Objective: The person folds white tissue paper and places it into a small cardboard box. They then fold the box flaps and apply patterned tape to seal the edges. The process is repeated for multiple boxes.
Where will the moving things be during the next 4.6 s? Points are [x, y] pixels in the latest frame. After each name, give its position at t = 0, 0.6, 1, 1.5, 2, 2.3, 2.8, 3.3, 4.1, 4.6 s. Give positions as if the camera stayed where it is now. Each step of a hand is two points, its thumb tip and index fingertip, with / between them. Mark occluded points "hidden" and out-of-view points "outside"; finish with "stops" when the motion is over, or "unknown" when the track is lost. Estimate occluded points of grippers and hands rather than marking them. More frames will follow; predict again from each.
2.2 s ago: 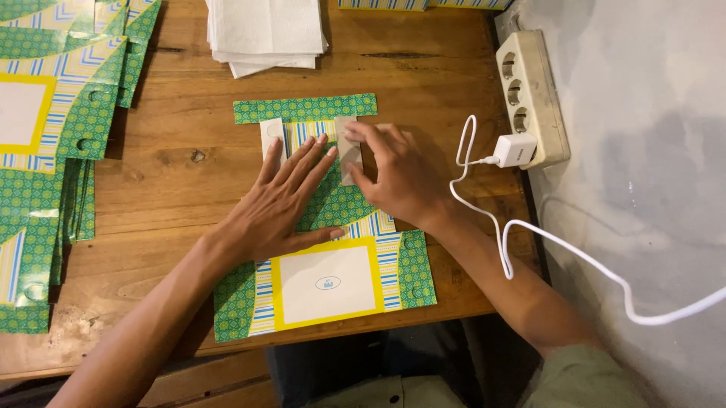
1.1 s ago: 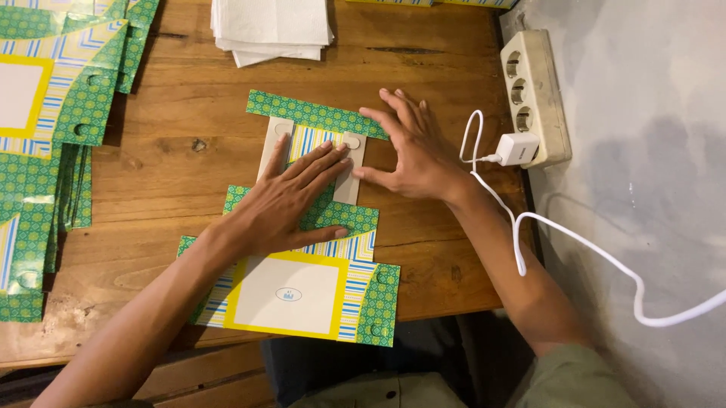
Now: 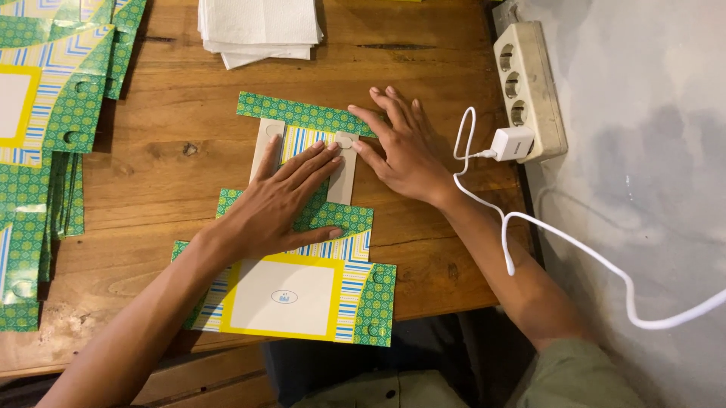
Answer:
green patterned cardboard box blank: [295, 219] [295, 218] [298, 218] [312, 224] [345, 229] [349, 228] stops
left hand: [341, 235]/[342, 158] [340, 235]/[341, 157] [326, 205]/[308, 113] [252, 156]/[278, 112] [305, 186]/[296, 128] [298, 178]/[280, 101] [288, 165]/[270, 97] [308, 226]/[290, 110] [293, 166]/[285, 110] [286, 159]/[284, 110]
right hand: [356, 142]/[351, 107] [340, 207]/[353, 104] [342, 173]/[351, 105] [353, 153]/[337, 132] [319, 182]/[320, 149] [310, 198]/[294, 161] [312, 199]/[299, 158] stops

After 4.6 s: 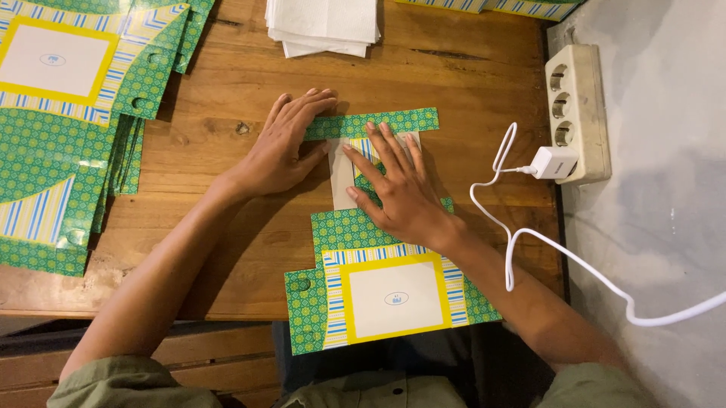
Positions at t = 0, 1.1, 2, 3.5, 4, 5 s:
green patterned cardboard box blank: [383, 222] [383, 223] [383, 222] [391, 212] [362, 106] [355, 126]
left hand: [329, 149]/[334, 102] [336, 187]/[342, 107] [333, 174]/[342, 110] [328, 156]/[322, 140] [279, 120]/[261, 106] [294, 88]/[302, 86]
right hand: [349, 189]/[343, 149] [350, 189]/[343, 148] [349, 189]/[343, 148] [441, 144]/[403, 136] [437, 172]/[438, 140] [403, 224]/[410, 224]

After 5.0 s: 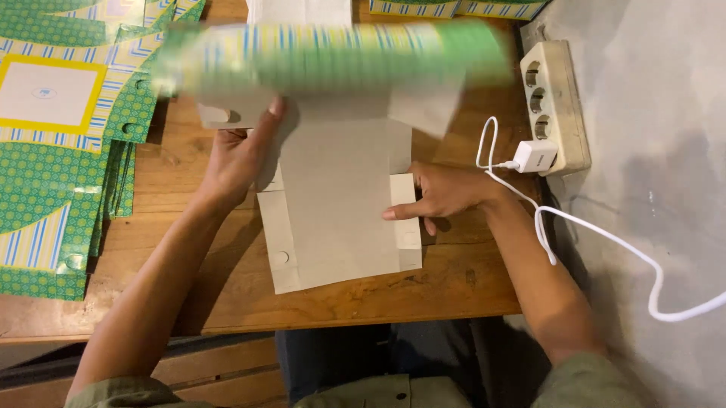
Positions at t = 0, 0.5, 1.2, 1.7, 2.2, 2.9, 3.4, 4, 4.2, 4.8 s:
green patterned cardboard box blank: [338, 134] [335, 155] [329, 158] [329, 159] [331, 163] [336, 166] [346, 175] [340, 180] stops
left hand: [276, 102]/[284, 100] [286, 164]/[274, 210] [300, 208]/[307, 211] [364, 229]/[363, 162] [374, 229]/[367, 165] [370, 242]/[383, 183] [387, 177]/[376, 171] [375, 191]/[380, 149] stops
right hand: [391, 225]/[400, 225] [398, 205]/[429, 225] [394, 218]/[422, 224] [405, 164]/[407, 164] [404, 158]/[404, 139] [399, 144]/[396, 132] [390, 158]/[376, 124] [380, 185]/[372, 129] [379, 201]/[373, 128] [381, 179]/[373, 130]

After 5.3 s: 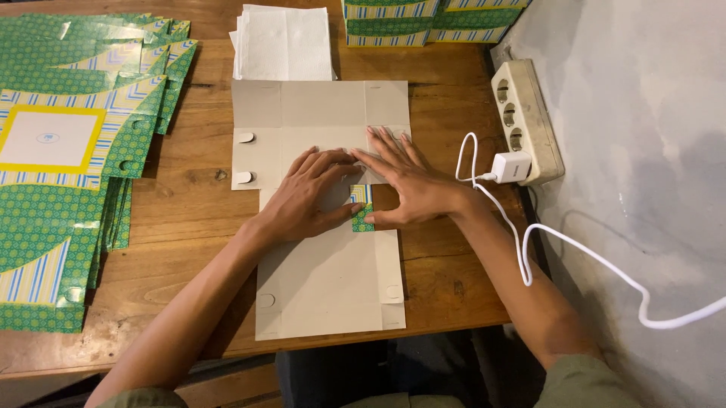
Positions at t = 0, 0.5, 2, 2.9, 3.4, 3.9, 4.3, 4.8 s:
left hand: [354, 210]/[360, 171] [355, 211]/[360, 171] [279, 223]/[254, 208] [273, 237]/[254, 193] [274, 237]/[254, 192] [283, 218]/[251, 191] [295, 199]/[293, 182] [305, 221]/[306, 193]
right hand: [363, 229]/[352, 153] [363, 222]/[351, 152] [367, 215]/[352, 155] [367, 199]/[350, 154] [365, 208]/[349, 154] [365, 208]/[350, 153] [366, 212]/[325, 178] [349, 198]/[331, 179]

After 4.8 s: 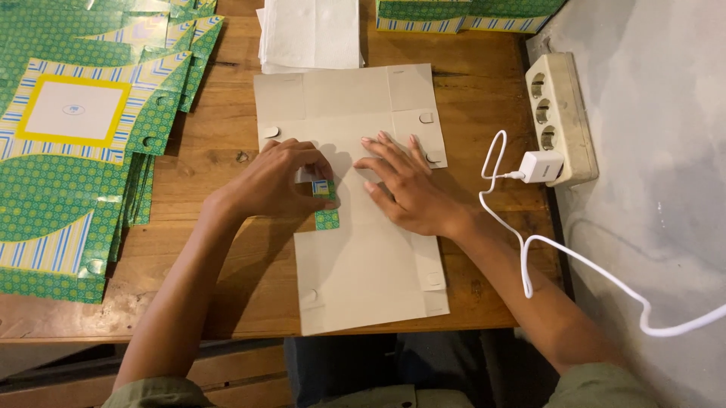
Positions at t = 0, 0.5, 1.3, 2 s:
left hand: [325, 209]/[327, 180] [313, 200]/[318, 156] [332, 243]/[331, 133] [320, 205]/[326, 135]
right hand: [370, 189]/[353, 168] [347, 209]/[351, 158] stops

